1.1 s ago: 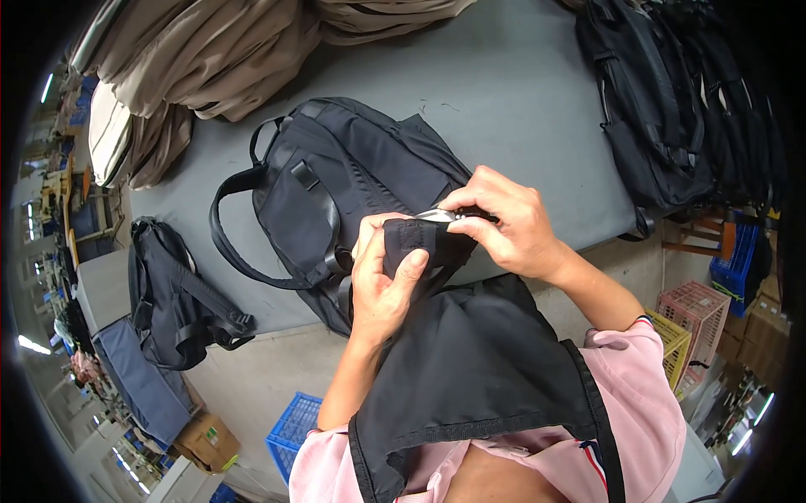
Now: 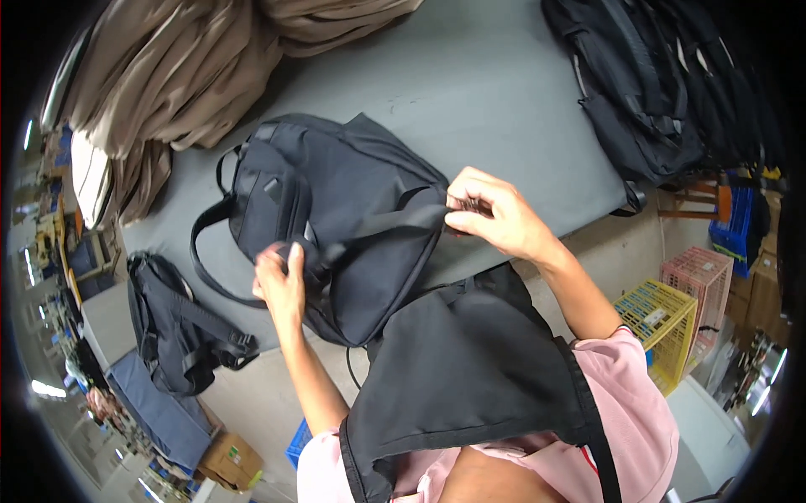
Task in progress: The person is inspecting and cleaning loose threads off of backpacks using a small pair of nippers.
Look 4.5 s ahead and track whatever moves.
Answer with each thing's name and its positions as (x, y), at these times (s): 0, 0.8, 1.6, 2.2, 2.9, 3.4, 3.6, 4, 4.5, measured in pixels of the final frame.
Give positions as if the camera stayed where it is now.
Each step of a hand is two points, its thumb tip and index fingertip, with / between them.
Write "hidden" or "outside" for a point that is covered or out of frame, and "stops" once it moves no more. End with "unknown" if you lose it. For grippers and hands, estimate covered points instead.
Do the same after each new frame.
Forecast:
black backpack: (338, 224) (337, 203) (333, 211) (333, 207) (332, 205) (320, 208) (323, 234) (316, 220) (312, 218)
small metal thread nippers: (471, 206) (464, 198) (479, 199) (467, 168) (449, 198) (484, 191) (503, 173) (460, 162) hidden
left hand: (287, 249)/(276, 253) (415, 204)/(426, 198) (422, 215)/(425, 205) (433, 215)/(417, 176) (396, 191)/(427, 199) (392, 148)/(423, 146) (403, 28)/outside (202, 257)/(177, 257) (244, 278)/(249, 267)
right hand: (446, 222)/(454, 215) (463, 214)/(472, 187) (452, 204)/(456, 177) (440, 173)/(445, 169) (453, 204)/(461, 190) (466, 196)/(481, 173) (479, 170)/(489, 152) (455, 157)/(451, 136) (418, 119)/(424, 105)

